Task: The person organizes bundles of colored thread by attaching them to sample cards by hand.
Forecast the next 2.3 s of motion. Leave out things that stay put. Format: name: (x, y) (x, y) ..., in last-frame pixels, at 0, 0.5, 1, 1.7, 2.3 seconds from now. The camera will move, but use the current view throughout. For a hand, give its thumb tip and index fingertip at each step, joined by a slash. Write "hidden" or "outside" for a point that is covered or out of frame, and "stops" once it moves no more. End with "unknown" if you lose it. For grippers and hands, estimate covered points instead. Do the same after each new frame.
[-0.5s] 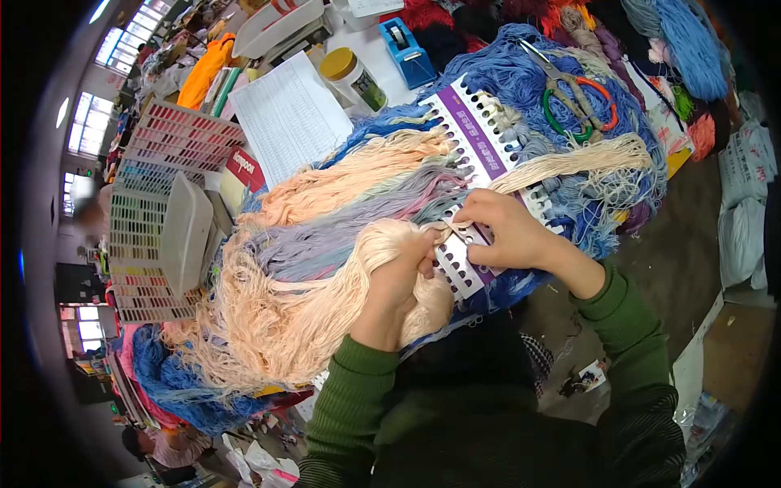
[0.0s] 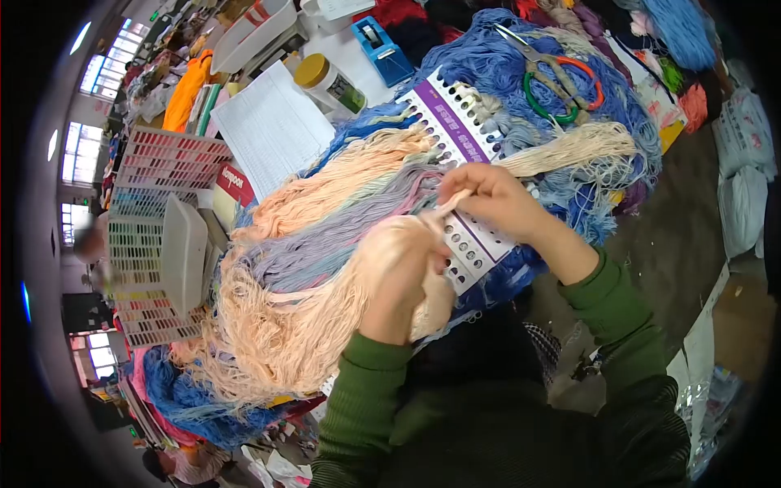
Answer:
pale peach thread bundle: (388, 248) (343, 295) (358, 276) (286, 326) (292, 335)
white and purple sample card with attached threads: (470, 177) (470, 177) (466, 184) (465, 192) (461, 225)
left hand: (432, 235)/(438, 223) (280, 268)/(289, 271) (412, 248)/(414, 241) (173, 414)/(172, 403) (263, 450)/(268, 440)
right hand: (461, 209)/(447, 201) (452, 229)/(441, 223) (447, 218)/(436, 216) (455, 222)/(441, 202) (518, 301)/(523, 293)

